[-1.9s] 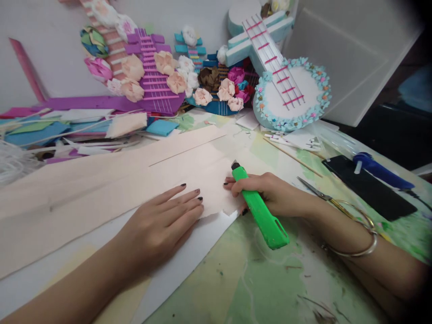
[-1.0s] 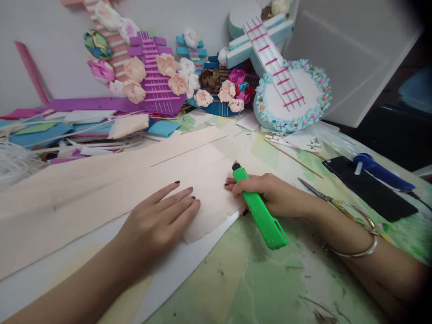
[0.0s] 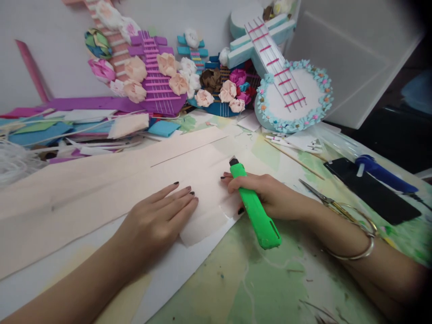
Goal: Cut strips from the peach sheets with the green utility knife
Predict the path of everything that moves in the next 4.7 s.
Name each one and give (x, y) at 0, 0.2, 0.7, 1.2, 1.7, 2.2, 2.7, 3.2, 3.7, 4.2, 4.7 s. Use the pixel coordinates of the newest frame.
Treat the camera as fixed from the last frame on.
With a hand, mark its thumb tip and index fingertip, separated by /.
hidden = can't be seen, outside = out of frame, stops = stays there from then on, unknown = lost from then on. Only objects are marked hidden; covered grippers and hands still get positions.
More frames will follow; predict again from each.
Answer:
green utility knife: (255, 205) (253, 204) (252, 203) (249, 200) (246, 200) (241, 198) (242, 198) (243, 195) (246, 194) (243, 211) (235, 252)
large peach sheet: (101, 193) (101, 195) (100, 195) (99, 195) (99, 194) (99, 194) (99, 194) (99, 194) (99, 194) (115, 195) (127, 184)
small peach strip: (204, 221) (201, 218) (202, 217) (194, 220) (195, 217) (188, 213) (181, 202) (169, 173) (169, 172) hidden hidden
left hand: (184, 214)/(200, 206) (183, 215)/(199, 207) (181, 209)/(199, 200) (174, 205)/(193, 198) (169, 200)/(192, 192) (166, 197)/(187, 190) (166, 196)/(180, 184) (169, 174)/(170, 169) (153, 171)/(151, 158) (164, 162)/(151, 136) (174, 158)/(166, 144)
right hand: (238, 212)/(228, 196) (238, 210)/(228, 198) (236, 213)/(227, 197) (235, 208)/(228, 194) (233, 207)/(226, 192) (228, 206)/(225, 190) (231, 204)/(223, 190) (233, 200)/(225, 185) (240, 194)/(229, 184) (238, 206)/(224, 205) (221, 242)/(216, 249)

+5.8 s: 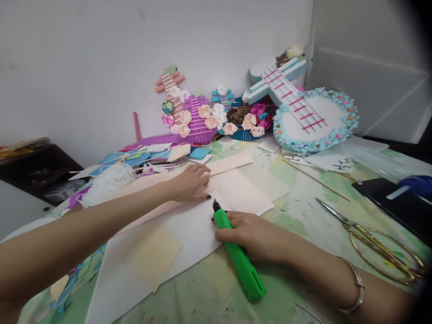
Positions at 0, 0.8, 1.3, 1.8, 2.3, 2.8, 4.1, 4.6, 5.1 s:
green utility knife: (237, 253) (236, 254) (237, 254) (235, 256) (233, 256) (233, 257) (235, 250) (254, 204) (247, 216)
large peach sheet: (167, 201) (173, 191) (174, 191) (171, 191) (173, 190) (178, 191) (168, 189) (164, 199) (166, 191)
left hand: (208, 195)/(207, 186) (202, 170)/(202, 165) (201, 177)/(198, 163) (198, 168)/(196, 167) (201, 168)/(202, 168) (207, 168)/(207, 167) (194, 170)/(192, 168) (182, 174)/(177, 176) (182, 170)/(174, 173)
right hand: (227, 246)/(223, 246) (227, 248)/(223, 246) (226, 248)/(223, 247) (220, 247)/(220, 247) (220, 248)/(219, 247) (219, 247)/(218, 247) (226, 240)/(220, 239) (260, 204)/(246, 198) (253, 210)/(242, 209)

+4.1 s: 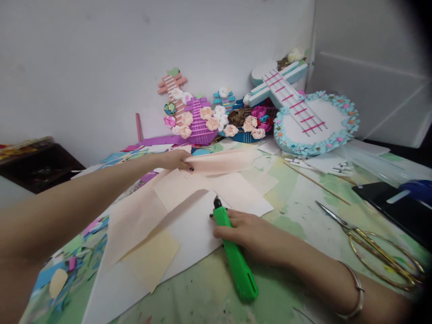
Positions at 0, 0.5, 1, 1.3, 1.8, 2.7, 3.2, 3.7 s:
green utility knife: (234, 251) (253, 205) (246, 218) (252, 213) (253, 212) (248, 220) (255, 196) (261, 191)
large peach sheet: (169, 189) (164, 199) (167, 191) (167, 196) (157, 198) (159, 195) (154, 188) (154, 188)
large white sheet: (179, 234) (179, 234) (179, 234) (179, 234) (179, 234) (185, 242) (181, 230) (184, 232)
left hand: (194, 171)/(193, 169) (182, 174)/(177, 176) (182, 171)/(175, 173) (185, 162)/(187, 160) (206, 222)/(213, 205) (213, 208)/(212, 189) (204, 186)/(215, 185) (208, 196)/(213, 180)
right hand: (225, 241)/(218, 240) (260, 206)/(246, 199) (252, 211)/(242, 210) (256, 207)/(245, 205) (248, 209)/(243, 207) (249, 210)/(238, 212) (248, 188)/(245, 186) (251, 184)/(251, 181)

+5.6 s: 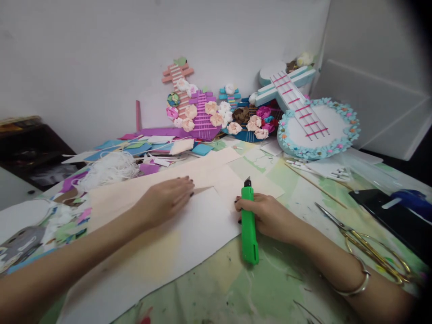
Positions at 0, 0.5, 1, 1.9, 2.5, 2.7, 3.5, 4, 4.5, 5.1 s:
green utility knife: (248, 223) (247, 225) (246, 228) (248, 225) (279, 194) (291, 188) (258, 193) (246, 201) (245, 201) (258, 196)
large peach sheet: (150, 184) (161, 191) (157, 189) (149, 193) stops
yellow paper square: (150, 254) (150, 254) (150, 254) (150, 254) (160, 253) (171, 241) (236, 191) (227, 199) (226, 198) (233, 199)
left hand: (187, 193)/(195, 187) (149, 180)/(135, 183) (138, 172)/(135, 173) (146, 197)/(144, 197) (160, 297)/(182, 272) (160, 285)/(191, 268) (231, 234)/(232, 225) (215, 208)/(213, 192) (213, 206)/(210, 191) (215, 208)/(222, 196)

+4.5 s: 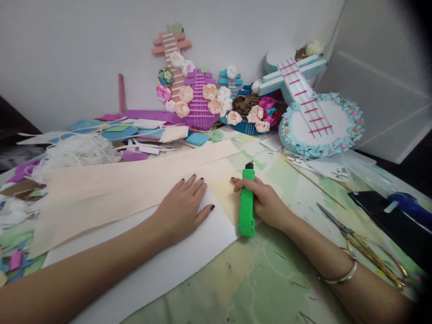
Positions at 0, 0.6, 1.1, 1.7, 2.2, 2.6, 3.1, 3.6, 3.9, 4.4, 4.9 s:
green utility knife: (247, 200) (262, 195) (274, 196) (274, 197) (273, 198) (273, 199) (272, 198) stops
yellow paper square: (227, 196) (234, 197) (237, 201) stops
left hand: (211, 204)/(207, 186) (213, 207)/(221, 192) (216, 214)/(225, 197) stops
right hand: (248, 198)/(235, 193) (253, 191)/(251, 186) (260, 192)/(261, 183) (259, 194)/(259, 185) (258, 195)/(258, 186) (257, 195)/(257, 187) (256, 196)/(255, 188) stops

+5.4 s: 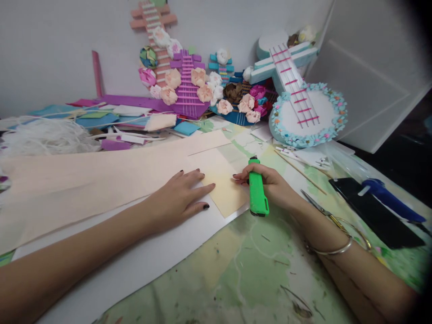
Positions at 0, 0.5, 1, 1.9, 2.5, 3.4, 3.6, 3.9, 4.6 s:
green utility knife: (257, 186) (260, 185) (261, 185) (265, 146) (256, 160) stops
yellow paper square: (225, 191) (230, 191) (233, 192) (236, 194) (233, 195) stops
left hand: (205, 203)/(214, 188) (230, 203)/(216, 194) (234, 211)/(227, 182) stops
right hand: (243, 186)/(242, 178) (245, 183)/(247, 174) (247, 180)/(246, 174) (247, 140)/(238, 139) (233, 164)/(230, 158) (233, 165)/(228, 159) stops

